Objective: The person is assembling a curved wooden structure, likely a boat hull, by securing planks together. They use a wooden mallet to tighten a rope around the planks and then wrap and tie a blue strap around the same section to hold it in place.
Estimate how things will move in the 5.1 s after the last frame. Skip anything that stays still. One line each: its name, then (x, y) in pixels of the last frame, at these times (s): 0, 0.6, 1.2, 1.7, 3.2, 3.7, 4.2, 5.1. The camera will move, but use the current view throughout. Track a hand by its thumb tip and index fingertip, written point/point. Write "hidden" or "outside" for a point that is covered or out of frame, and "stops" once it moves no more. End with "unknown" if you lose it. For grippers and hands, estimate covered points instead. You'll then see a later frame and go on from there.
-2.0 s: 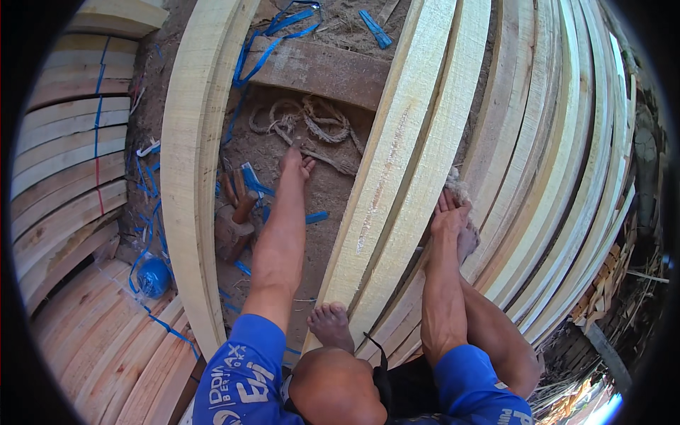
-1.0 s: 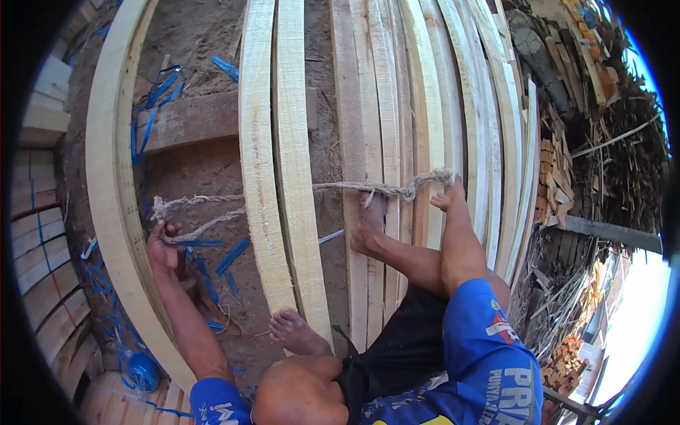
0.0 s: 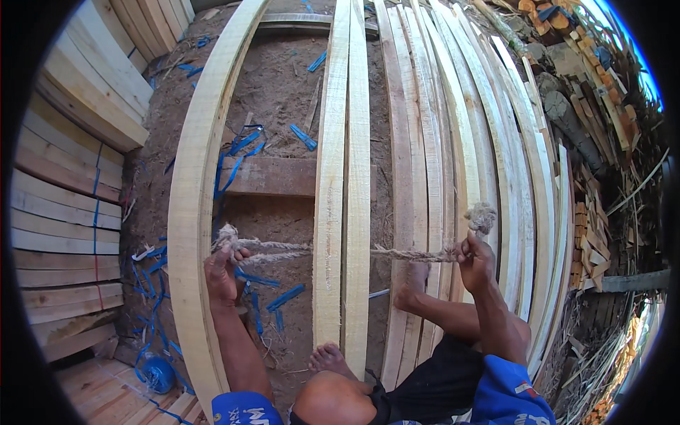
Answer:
thick knotted beige rope: (378, 253) (395, 250) (348, 266) (349, 255) (343, 254) (347, 250) (338, 249) (337, 251)
left hand: (224, 249)/(234, 258) (298, 259)/(306, 251) (352, 291)/(348, 264) (348, 276)/(342, 253) (350, 267)/(333, 249) (351, 264)/(335, 244) (340, 264)/(317, 244) (335, 271)/(320, 242)
right hand: (471, 237)/(463, 249) (397, 275)/(396, 256) (359, 280)/(356, 263) (351, 286)/(339, 248) (431, 344)/(446, 325) (449, 344)/(447, 337) (392, 291)/(390, 258) (330, 286)/(316, 228)

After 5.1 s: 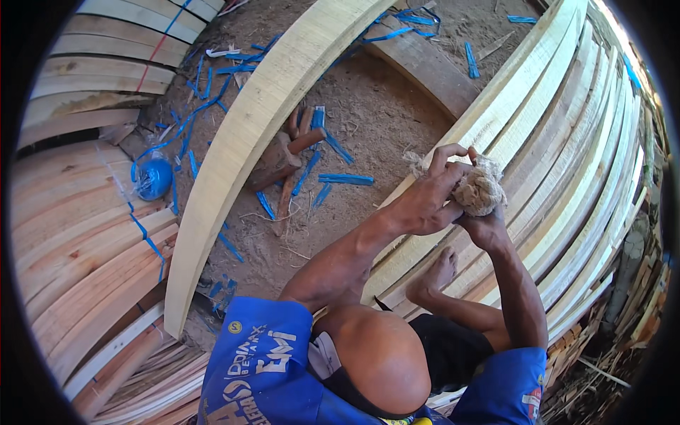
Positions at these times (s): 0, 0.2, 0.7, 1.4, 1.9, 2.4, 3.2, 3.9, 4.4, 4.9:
thick knotted beige rope: (478, 189) (492, 187) (492, 198) (491, 182) (464, 194) (484, 196) (433, 159) (414, 173) (422, 171) (432, 165)
brown wooden stick: (289, 186) (289, 186) (289, 186) (378, 222) (487, 213) (486, 201) (438, 183) (427, 172) (457, 174) (435, 142)
left hand: (463, 205)/(474, 168) (482, 213)/(477, 162) (293, 194)/(286, 188) (316, 253)/(313, 232) (441, 209)/(449, 180) (448, 234)/(442, 223) (427, 205)/(427, 187) (416, 200)/(409, 191) (402, 169)/(422, 157) (407, 140)/(410, 149)
right hand: (441, 212)/(469, 151) (465, 190)/(480, 161) (462, 194)/(471, 185) (473, 200)/(472, 198) (461, 222)/(474, 196) (466, 180)/(469, 181) (390, 264)/(412, 235) (439, 227)/(464, 223) (487, 197)/(513, 168) (442, 211)/(461, 202)

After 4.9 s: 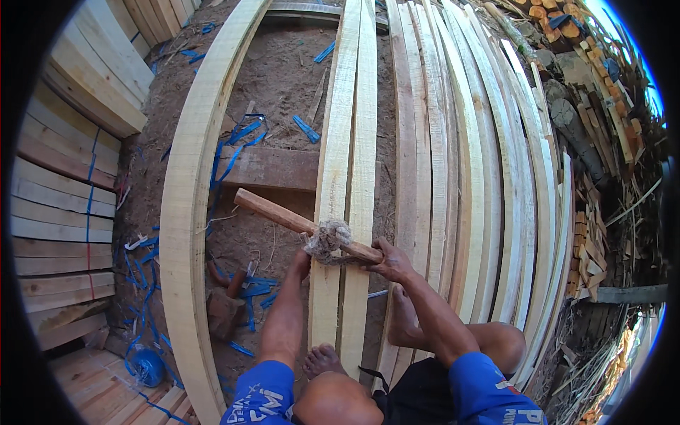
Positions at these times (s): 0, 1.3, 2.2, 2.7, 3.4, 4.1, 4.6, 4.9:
thick knotted beige rope: (329, 241) (324, 241) (306, 250) (299, 271) (316, 251) stops
brown wooden stick: (310, 227) (312, 233) (319, 251) (305, 269) (317, 258) stops
left hand: (304, 233)/(314, 235) (302, 244)/(315, 245) (277, 287)/(278, 271) (323, 292)/(321, 291) (322, 291)/(294, 274) (367, 300)/(317, 290) (362, 302)/(315, 289) (354, 305)/(314, 287)
right hand: (363, 269)/(375, 249) (369, 276)/(379, 259) (364, 232)/(367, 211) (301, 271)/(308, 259) (386, 305)/(395, 297) (263, 175)/(277, 156) (251, 167)/(264, 174) (265, 156)/(272, 168)

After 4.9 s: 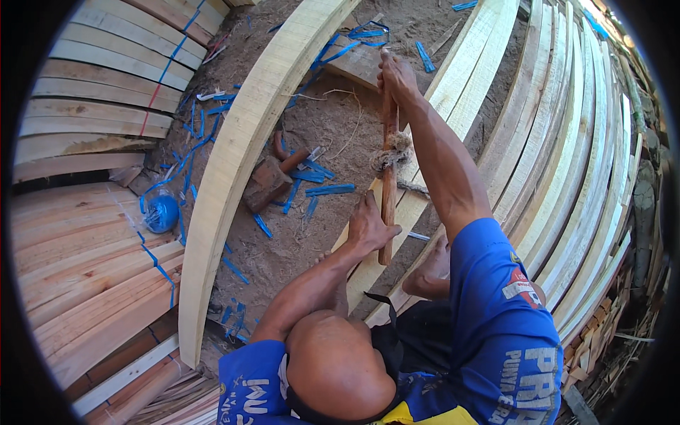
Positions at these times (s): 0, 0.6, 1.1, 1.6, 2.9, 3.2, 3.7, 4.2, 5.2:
thick knotted beige rope: (393, 155) (381, 165) (375, 152) (381, 171) (372, 205) (383, 208) (411, 187) (402, 177) (387, 182)
brown wooden stick: (389, 159) (380, 163) (374, 161) (368, 170) (395, 148) (401, 150) (417, 148) (418, 156) (395, 183)
left hand: (397, 228)/(368, 192) (403, 231)/(364, 195) (361, 97)/(364, 110) (353, 226)/(352, 192) (430, 90)/(409, 88) (405, 230)/(371, 194) (389, 226)/(379, 195) (367, 215)/(367, 181) (285, 155)/(299, 158)
right hand: (380, 51)/(381, 66) (408, 214)/(418, 223) (392, 242)/(399, 243) (321, 255)/(333, 245) (394, 218)/(414, 226) (408, 227)/(420, 232) (423, 60)/(443, 68) (479, 80)/(481, 91) (465, 200)/(471, 235)

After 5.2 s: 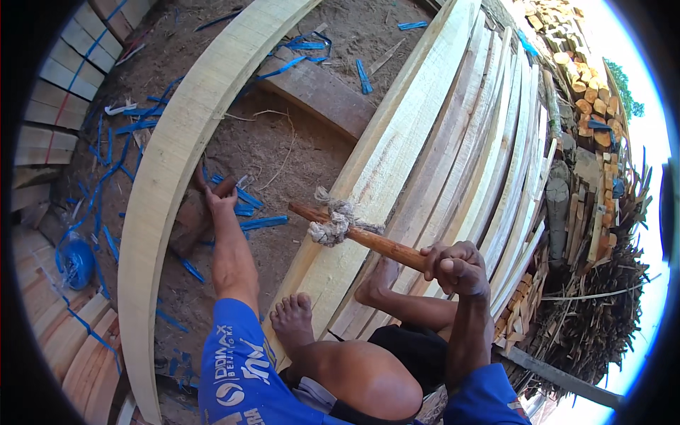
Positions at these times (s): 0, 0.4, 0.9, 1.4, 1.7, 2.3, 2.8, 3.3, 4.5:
thick knotted beige rope: (336, 221) (331, 224) (322, 214) (322, 214) (322, 214) (322, 214) (322, 214) (322, 214) (332, 218)
brown wooden stick: (372, 240) (381, 241) (394, 257) (371, 267) (371, 271) (369, 277) (378, 280) (375, 281) (354, 269)
wooden mallet: (195, 215) (238, 209) (523, 223) (627, 285) (425, 132) (463, 265) (353, 258) (454, 296) (416, 150)
left hand: (205, 182)/(218, 184) (236, 218)/(246, 225) (422, 244)/(435, 218) (404, 311)/(374, 306) (401, 325)/(380, 316) (368, 323)/(348, 319) (373, 328)/(351, 323) (371, 338)/(355, 331) (386, 351)/(377, 326)
right hand: (446, 258)/(449, 283) (452, 247)/(425, 281) (447, 251)/(431, 219) (578, 256)/(590, 231) (413, 182)/(422, 166) (430, 283)/(427, 283) (325, 287)/(326, 285) (413, 298)/(410, 297) (412, 202)/(413, 196)

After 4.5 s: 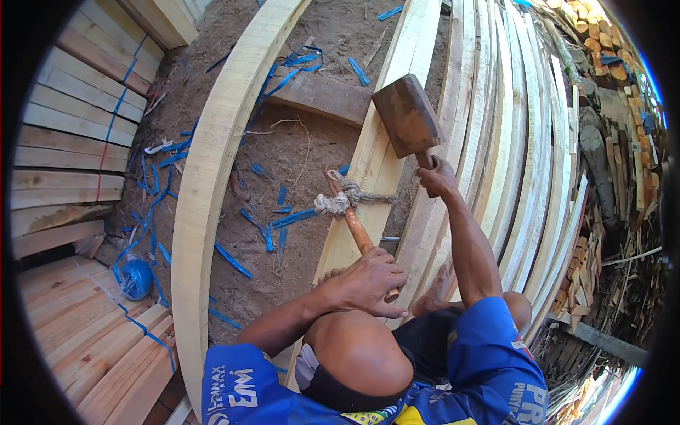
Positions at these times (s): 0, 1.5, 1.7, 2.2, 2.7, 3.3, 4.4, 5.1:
thick knotted beige rope: (341, 197) (326, 208) (332, 207) (339, 211) (336, 196) stops
brown wooden stick: (360, 234) (328, 226) (327, 221) (337, 205) (336, 192) (336, 178) (345, 192) (350, 195)
wooden mallet: (409, 121) (431, 101) (431, 101) (431, 101) (431, 101) (431, 101) hidden (203, 13)
left hand: (403, 312)/(392, 288) (328, 268)/(321, 259) (324, 265)/(319, 257) (324, 254)/(319, 259) (313, 228)/(306, 222) (358, 144)/(375, 150) (393, 147)/(393, 155) (416, 172)/(410, 172)
right hand: (419, 170)/(422, 165) (327, 157)/(334, 146) (338, 155)/(347, 150) (339, 142)/(346, 141) (354, 111)/(356, 123) (419, 114)/(410, 127) outside (188, 51)/(201, 45)

